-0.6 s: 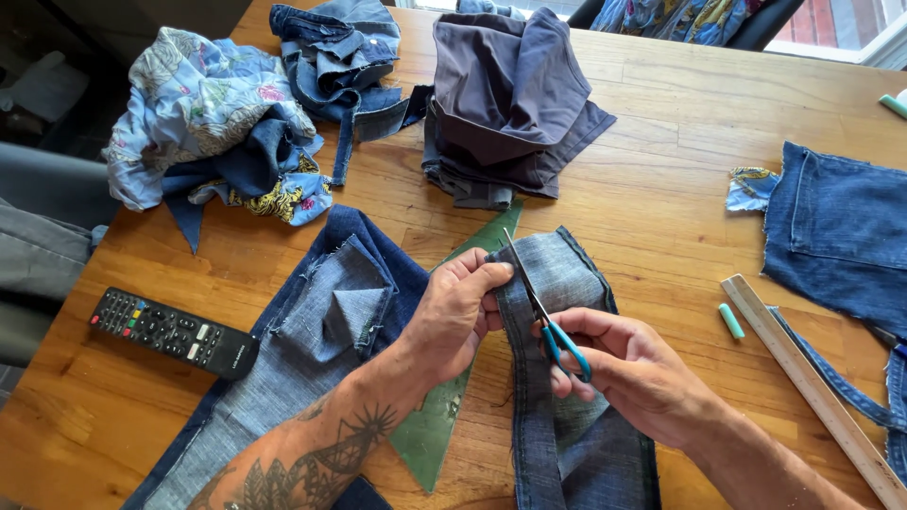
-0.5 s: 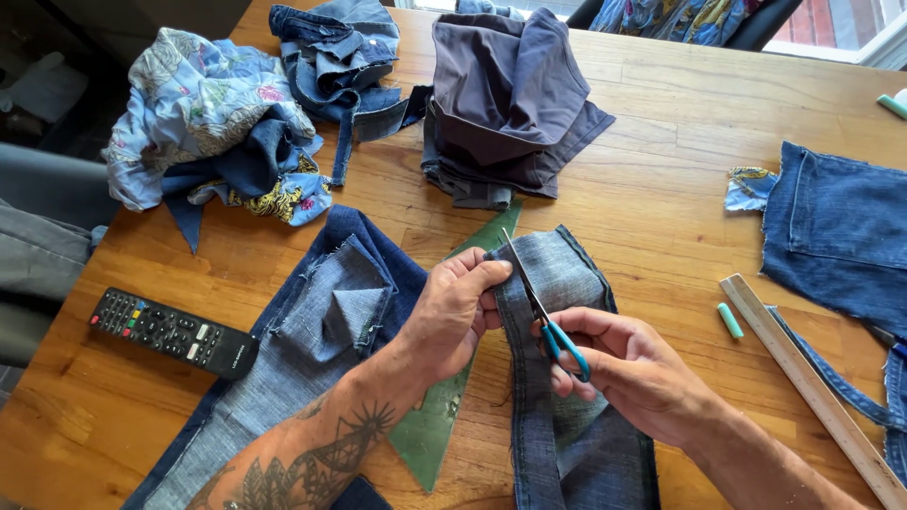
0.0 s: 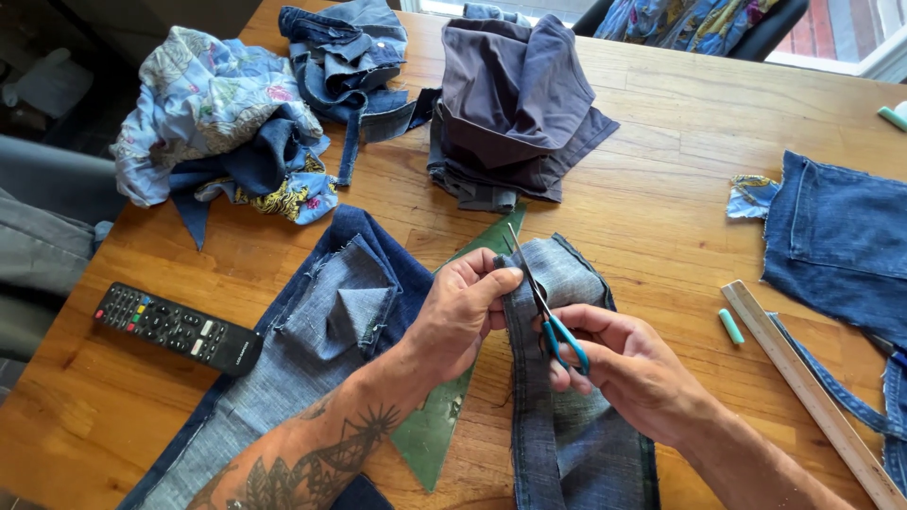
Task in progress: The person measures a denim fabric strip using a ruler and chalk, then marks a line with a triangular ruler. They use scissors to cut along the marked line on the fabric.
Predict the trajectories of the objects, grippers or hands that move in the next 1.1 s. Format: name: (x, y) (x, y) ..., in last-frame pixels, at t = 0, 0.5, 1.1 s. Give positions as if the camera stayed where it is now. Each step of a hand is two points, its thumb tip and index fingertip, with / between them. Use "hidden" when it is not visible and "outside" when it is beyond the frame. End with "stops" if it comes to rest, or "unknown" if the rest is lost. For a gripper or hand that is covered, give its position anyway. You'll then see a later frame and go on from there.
left hand: (519, 273)/(504, 278) (506, 257)/(500, 258) (515, 265)/(507, 267)

